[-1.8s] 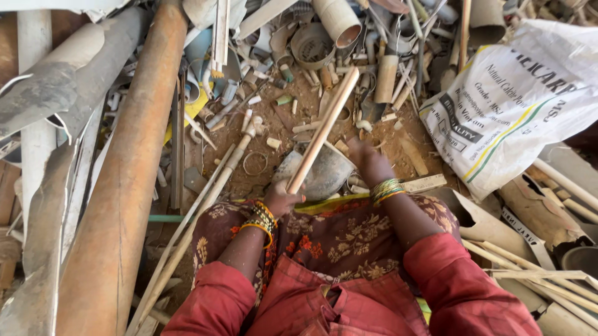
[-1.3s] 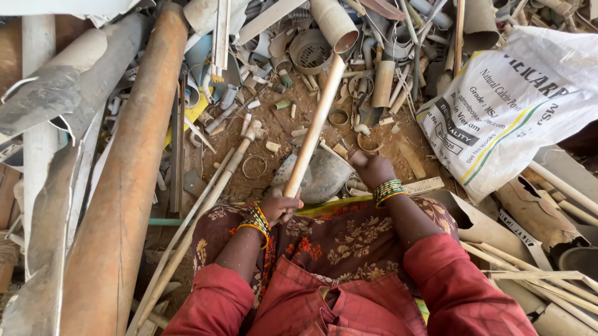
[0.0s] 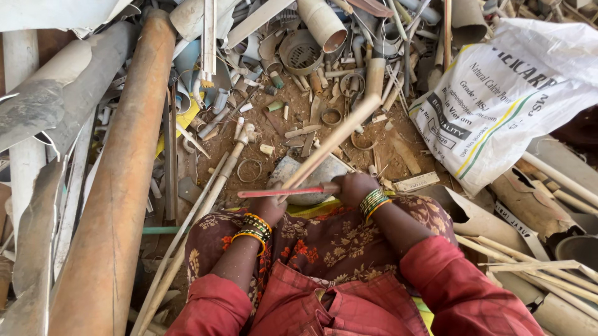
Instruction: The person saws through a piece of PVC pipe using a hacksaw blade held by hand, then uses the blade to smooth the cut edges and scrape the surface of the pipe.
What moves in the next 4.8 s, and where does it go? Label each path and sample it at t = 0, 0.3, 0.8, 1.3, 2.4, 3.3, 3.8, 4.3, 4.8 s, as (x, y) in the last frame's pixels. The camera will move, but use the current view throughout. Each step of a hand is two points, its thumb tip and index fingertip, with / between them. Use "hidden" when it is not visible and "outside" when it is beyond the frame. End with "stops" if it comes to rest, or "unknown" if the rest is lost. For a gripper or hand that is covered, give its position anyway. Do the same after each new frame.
short cream PVC pipe: (329, 146) (324, 151) (323, 150) (327, 158) (312, 174) (309, 145) (313, 150) (317, 157) (311, 151)
red blade with handle: (288, 192) (336, 148) (314, 170) (295, 170) (273, 281) (304, 183) (308, 171) (306, 171) (322, 151)
left hand: (284, 201)/(283, 185) (283, 202)/(282, 188) (277, 196)/(275, 181) (276, 198)/(278, 180) (303, 202)/(312, 200) (294, 202)/(292, 198) (285, 201)/(281, 193) (283, 201)/(279, 189) (279, 200)/(274, 185)
right hand: (341, 192)/(343, 191) (354, 172)/(360, 172) (347, 179)/(347, 181) (346, 188)/(350, 190) (310, 226)/(305, 210) (331, 188)/(328, 179) (333, 183)/(335, 174) (332, 183)/(335, 174) (338, 177)/(347, 162)

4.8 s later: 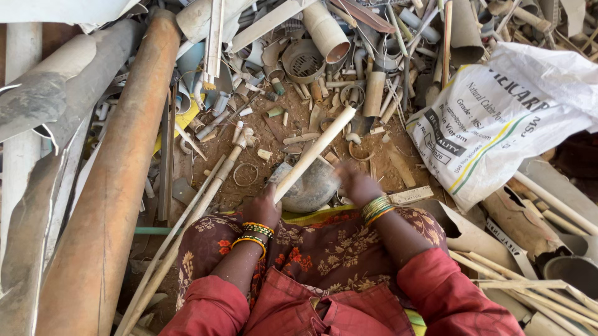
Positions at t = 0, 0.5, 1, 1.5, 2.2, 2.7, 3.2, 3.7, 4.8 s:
short cream PVC pipe: (312, 154) (300, 145) (308, 148) (301, 142) (313, 149) (319, 156) (317, 163) (325, 166) (298, 154)
red blade with handle: (322, 154) (327, 143) (348, 118) (324, 155) (349, 120) (356, 117) (361, 106) (365, 100) (308, 165)
left hand: (277, 201)/(274, 186) (280, 196)/(272, 180) (278, 197)/(270, 181) (272, 195)/(266, 181) (277, 196)/(275, 182) (292, 203)/(289, 188) (296, 210)/(295, 184) (296, 212)/(297, 191) (290, 198)/(291, 184)
right hand: (338, 182)/(347, 166) (343, 176)/(336, 156) (349, 161)/(357, 155) (339, 174)/(343, 170) (351, 158)/(356, 148) (361, 151)/(365, 150) (358, 150)/(362, 147) (364, 149)/(366, 146) (332, 184)/(337, 166)

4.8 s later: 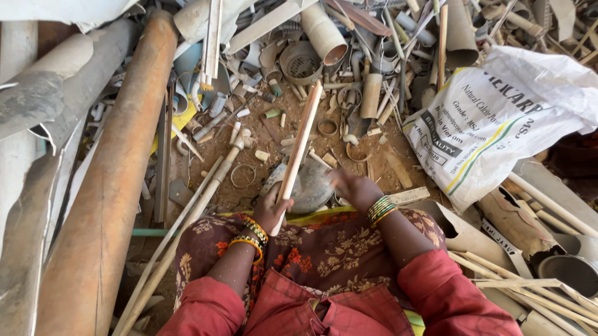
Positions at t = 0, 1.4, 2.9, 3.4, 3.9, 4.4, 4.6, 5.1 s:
short cream PVC pipe: (298, 155) (301, 158) (299, 143) (304, 141) (305, 145) (305, 147) (307, 151) (301, 144)
red blade with handle: (308, 166) (312, 165) (286, 187) (280, 186) (301, 161) (311, 160) (346, 122) (319, 162)
left hand: (290, 199)/(291, 185) (290, 205)/(287, 180) (289, 197)/(281, 183) (286, 195)/(274, 178) (283, 195)/(277, 178) (278, 193)/(272, 181) (276, 193)/(271, 179) (272, 192)/(265, 181)
right hand: (332, 185)/(337, 167) (337, 179)/(334, 171) (329, 196)/(325, 184) (329, 194)/(325, 184) (337, 182)/(341, 170) (335, 180)/(343, 176) (354, 160)/(360, 158) (339, 183)/(342, 162)

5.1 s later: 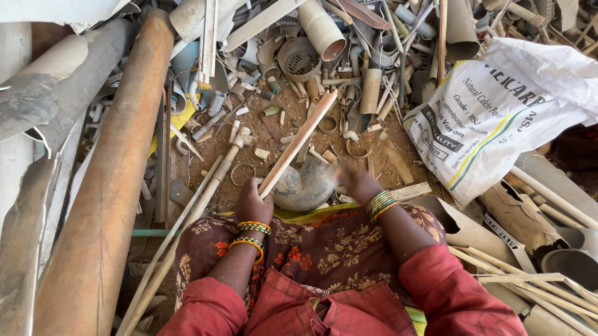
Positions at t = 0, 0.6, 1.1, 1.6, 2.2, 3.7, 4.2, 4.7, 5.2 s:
short cream PVC pipe: (297, 144) (294, 140) (297, 144) (290, 146) (276, 149) (248, 142) (255, 144) (259, 145) (259, 154)
red blade with handle: (316, 161) (306, 160) (329, 126) (321, 110) (295, 154) (255, 183) (258, 189) (253, 191) (249, 174)
left hand: (268, 193)/(261, 182) (282, 193)/(270, 180) (274, 190)/(268, 179) (272, 191)/(263, 180) (261, 192)/(252, 178) (258, 194)/(256, 178) (257, 198)/(256, 177) (256, 202)/(257, 178) (255, 205)/(256, 182)
right hand: (335, 182)/(339, 161) (330, 178)/(336, 169) (345, 159)/(351, 152) (341, 153)/(348, 143) (315, 179)/(308, 173) (294, 195)/(281, 179) (292, 200)/(282, 183) (291, 202)/(282, 186) (290, 207)/(285, 190)

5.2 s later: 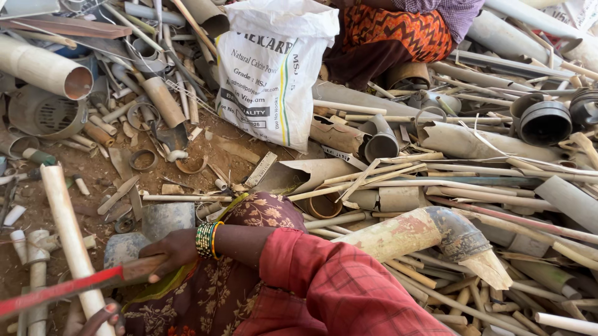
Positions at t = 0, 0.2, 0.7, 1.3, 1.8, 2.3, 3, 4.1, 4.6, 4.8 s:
short cream PVC pipe: (77, 250) (88, 249) (107, 251) (112, 241) (128, 242) (129, 236) (133, 241) (50, 253) (106, 239) (114, 226)
red blade with handle: (70, 288) (86, 307) (107, 226) (112, 259) (115, 314) (118, 309) (118, 308) (66, 306) (116, 274) (118, 149)
left hand: (114, 305)/(100, 278) (123, 305)/(110, 286) (128, 306)/(111, 278) (135, 295)/(119, 278) (145, 293)/(133, 278) (143, 290)/(128, 280) (136, 292)/(130, 278) (85, 291)/(91, 278) (130, 289)/(128, 270) (138, 287)/(119, 268)
right hand: (153, 279)/(139, 262) (154, 283)/(124, 270) (163, 242)/(172, 235) (179, 255)/(187, 247) (193, 273)/(181, 265) (192, 273)/(180, 264) (191, 273)/(180, 262) (165, 261)/(134, 251) (180, 251)/(172, 236) (175, 195)/(174, 177)

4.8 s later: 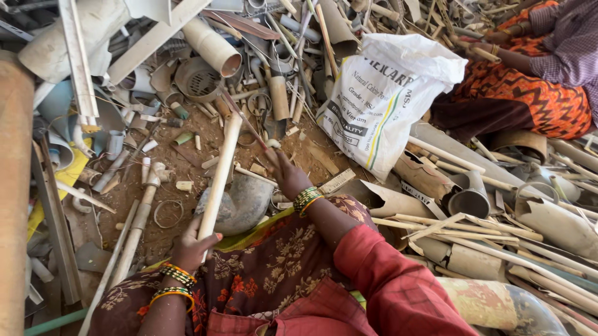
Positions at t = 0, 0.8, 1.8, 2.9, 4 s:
short cream PVC pipe: (220, 181) (229, 173) (227, 171) (229, 172) (244, 179)
red blade with handle: (247, 123) (241, 169) (226, 203) (229, 174) (254, 198)
left hand: (219, 235)/(209, 215) (213, 236)/(204, 224) (209, 232)/(199, 217) (224, 233)/(212, 232) (219, 238)/(211, 230)
right hand: (271, 174)/(274, 160) (271, 197)/(279, 178) (265, 206)/(266, 193) (276, 195)/(282, 192) (282, 201)/(286, 198)

